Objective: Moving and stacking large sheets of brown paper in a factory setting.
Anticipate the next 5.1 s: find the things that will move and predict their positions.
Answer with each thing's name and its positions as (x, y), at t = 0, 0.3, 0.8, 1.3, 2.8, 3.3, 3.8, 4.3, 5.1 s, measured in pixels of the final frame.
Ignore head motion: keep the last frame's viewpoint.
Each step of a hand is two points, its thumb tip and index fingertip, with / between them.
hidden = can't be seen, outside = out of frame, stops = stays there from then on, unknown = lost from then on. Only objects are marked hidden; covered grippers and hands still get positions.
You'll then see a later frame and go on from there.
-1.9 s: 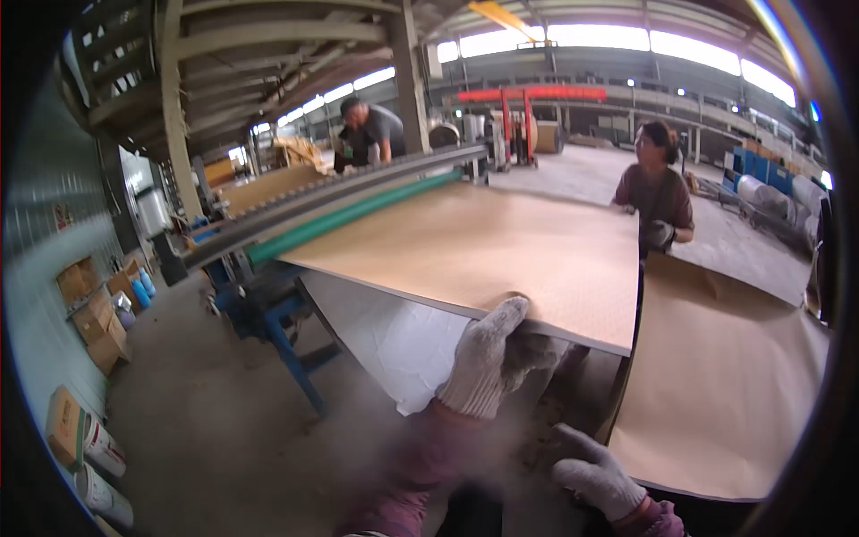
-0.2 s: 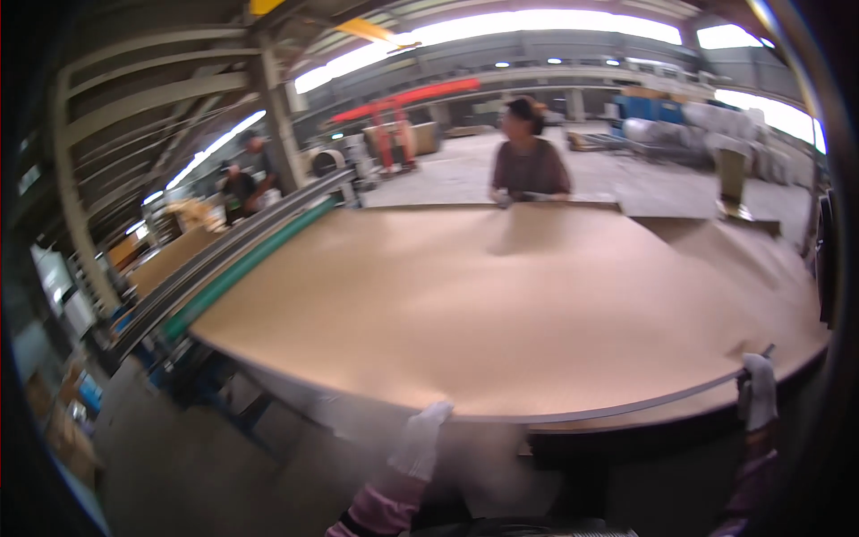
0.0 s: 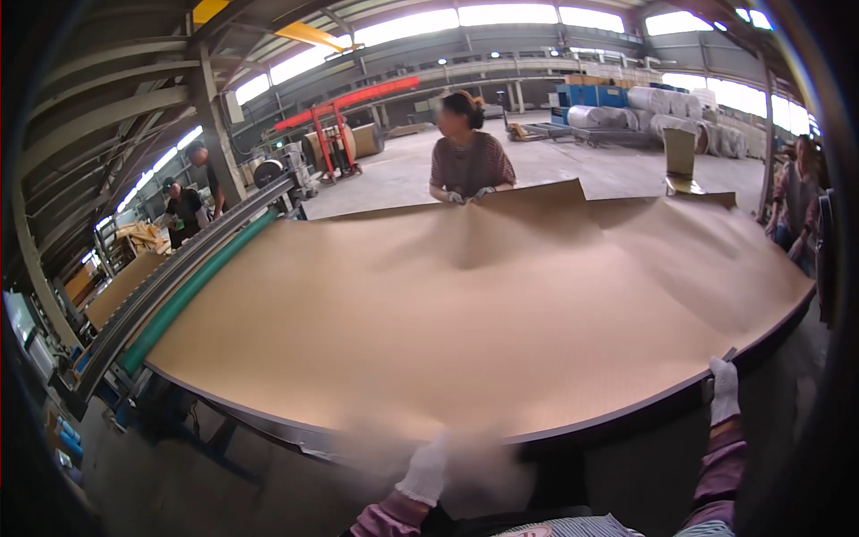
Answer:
large brown paper sheet: (436, 315) (426, 326) (427, 322) (503, 312) (581, 319) (619, 310) (601, 287) (631, 300) (631, 300)
large brown paper sheet: hidden hidden hidden hidden (267, 289) (267, 289) (267, 289) (252, 324) (287, 280)
left hand: (445, 438)/(453, 442) (493, 429)/(505, 437) (333, 417)/(336, 413) (358, 414)/(371, 422) (434, 430)/(441, 430) (487, 421)/(483, 431) (334, 441)/(331, 445) (283, 437)/(286, 438) (290, 335)/(317, 334)
right hand: (714, 359)/(713, 363) (578, 415)/(558, 428) (583, 397)/(574, 405) (477, 415)/(470, 433) (620, 405)/(624, 397) (683, 376)/(680, 378) (633, 353)/(630, 356) (484, 389)/(481, 389) (441, 437)/(434, 415)

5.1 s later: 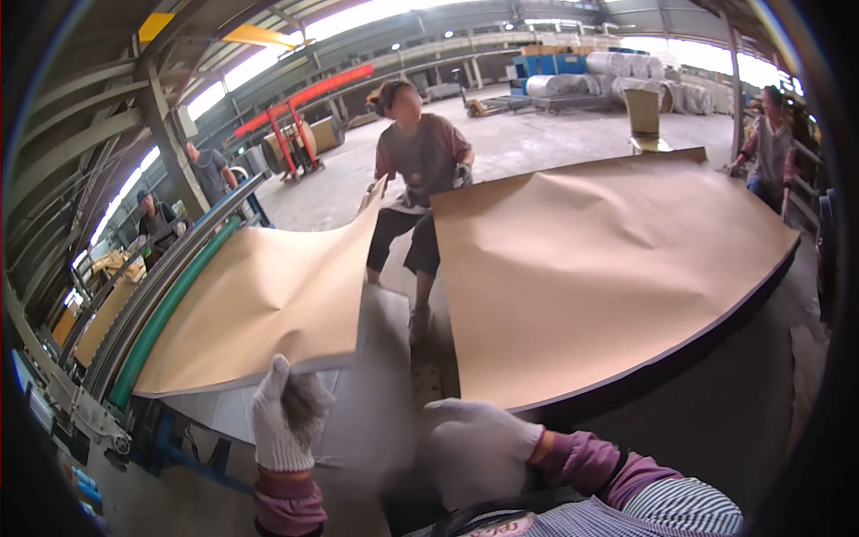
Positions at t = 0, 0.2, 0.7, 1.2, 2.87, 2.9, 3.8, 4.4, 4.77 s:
large brown paper sheet: (262, 302) (315, 302) (405, 326) (525, 280) (418, 279) (427, 277) (508, 269) (543, 281) (586, 269)
left hand: (274, 359)/(301, 354) (372, 397)/(395, 407) (328, 413)/(343, 406) (369, 414)/(387, 420) (313, 401)/(322, 397) (299, 395)/(311, 391) (243, 391)/(249, 392) (396, 434)/(408, 440) (379, 406)/(383, 404)
right hand: (442, 434)/(432, 412) (425, 451)/(418, 422) (515, 407)/(510, 418) (597, 380)/(583, 387) (469, 394)/(462, 415) (480, 389)/(474, 413) (557, 364)/(551, 389) (635, 360)/(640, 348) (688, 331)/(688, 333)

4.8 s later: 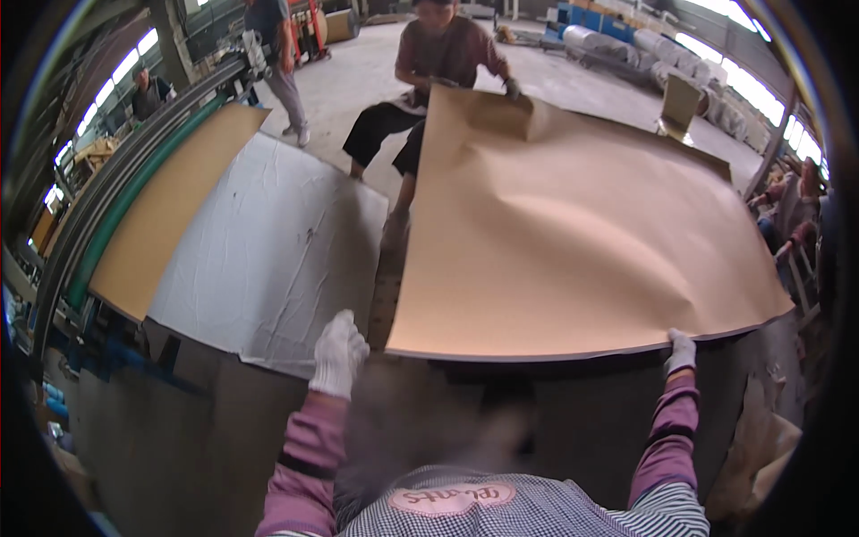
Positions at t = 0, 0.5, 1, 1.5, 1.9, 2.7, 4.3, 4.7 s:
large brown paper sheet: (584, 228) (568, 227) (601, 224) stops
large brown paper sheet: (168, 208) (168, 208) (168, 208) (157, 244) (214, 183) (238, 222) (516, 202) (289, 235)
left hand: (347, 331)/(352, 330) (447, 332)/(416, 323) (278, 357)/(274, 369) (238, 353)/(241, 352) (159, 264)/(167, 284) (337, 344)/(359, 340) (328, 341)/(331, 336) (357, 352)/(366, 352)
right hand: (664, 324)/(663, 326) (681, 330)/(680, 332) (535, 311)/(537, 321) (457, 337)/(452, 336) (465, 323)/(474, 299) (455, 363)/(446, 363) (566, 345)/(547, 356) (480, 349)/(471, 363)

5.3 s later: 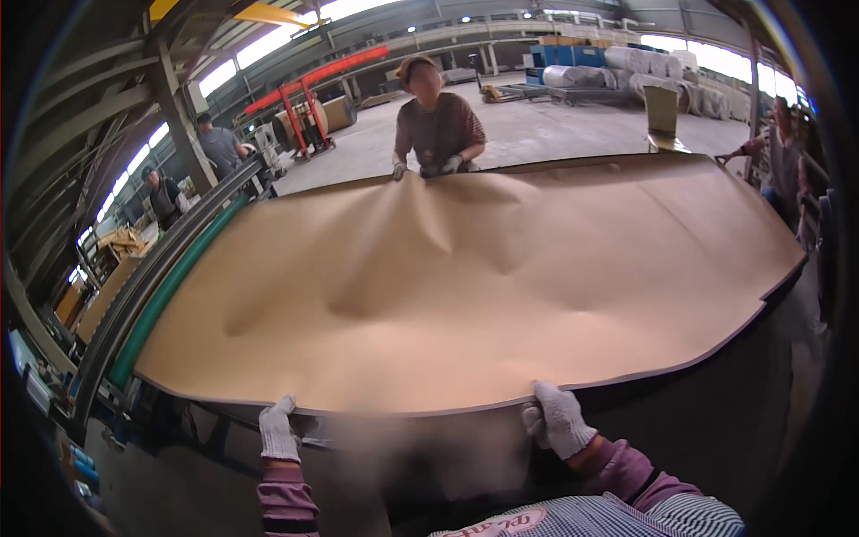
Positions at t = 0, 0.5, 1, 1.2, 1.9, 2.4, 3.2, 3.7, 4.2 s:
large brown paper sheet: (443, 289) (474, 282) (553, 281) (553, 289) (610, 259) (598, 264) (623, 271) stops
large brown paper sheet: hidden hidden hidden (203, 279) (203, 279) (203, 279) (267, 309) (330, 280) (515, 277)
left hand: (283, 395)/(290, 394) (248, 389)/(248, 390) (337, 387)/(349, 390) (431, 424)/(435, 422) (461, 394)/(445, 392) (459, 405)/(454, 407) (271, 434)/(280, 433) (282, 390)/(302, 388) (458, 410)/(476, 419)
right hand: (538, 387)/(532, 397) (581, 376)/(577, 396) (719, 317)/(717, 322) (701, 323)/(692, 324) (696, 333)/(696, 337) (710, 342)/(714, 344) (505, 399)/(507, 378) (541, 426)/(539, 405) (516, 443)/(500, 414)

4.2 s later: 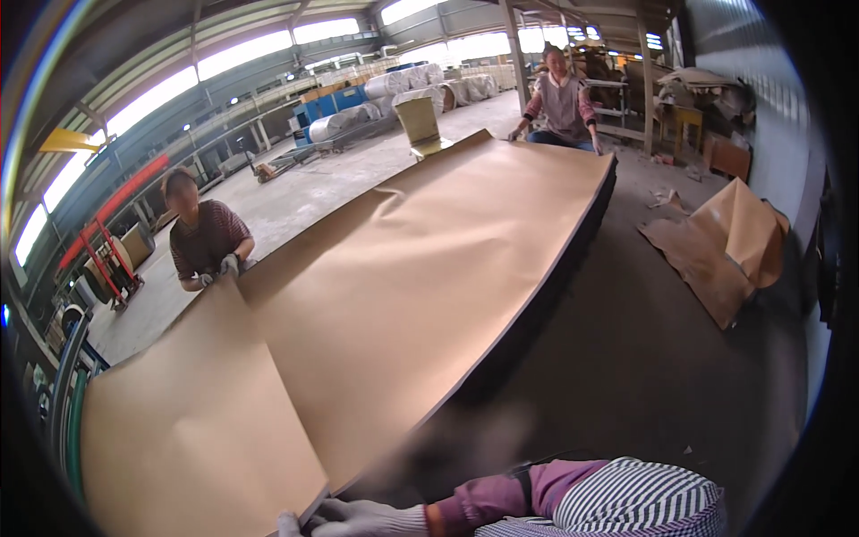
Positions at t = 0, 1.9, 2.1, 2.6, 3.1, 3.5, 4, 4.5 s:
large brown paper sheet: (195, 423) (199, 438) (216, 439) (196, 449) (231, 444) (257, 421) (327, 379) (344, 350)
left hand: (289, 516)/(309, 516) outside (235, 535)/(242, 530) outside outside outside outside (296, 511)/(303, 511)
right hand: (326, 533)/(311, 509) (401, 444)/(403, 459) (399, 468)/(402, 461) (337, 491)/(345, 505) (313, 506)/(320, 512) (298, 498)/(304, 513) (529, 290)/(526, 296) (471, 353)/(469, 353)

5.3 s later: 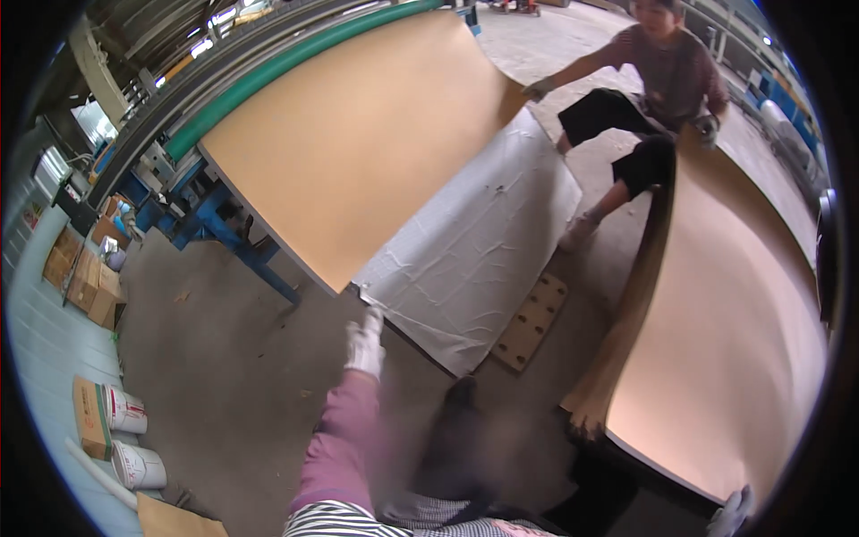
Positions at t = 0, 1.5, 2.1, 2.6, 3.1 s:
large brown paper sheet: (356, 141) (616, 140) (661, 228) (704, 294) (588, 203)
left hand: (375, 315)/(364, 325) (625, 365)/(621, 396) (526, 351)/(543, 351) (539, 308)/(557, 313) (630, 412)/(634, 417)
right hand: (736, 491)/(741, 488) (729, 486)/(728, 459) (690, 465)/(675, 460) unknown

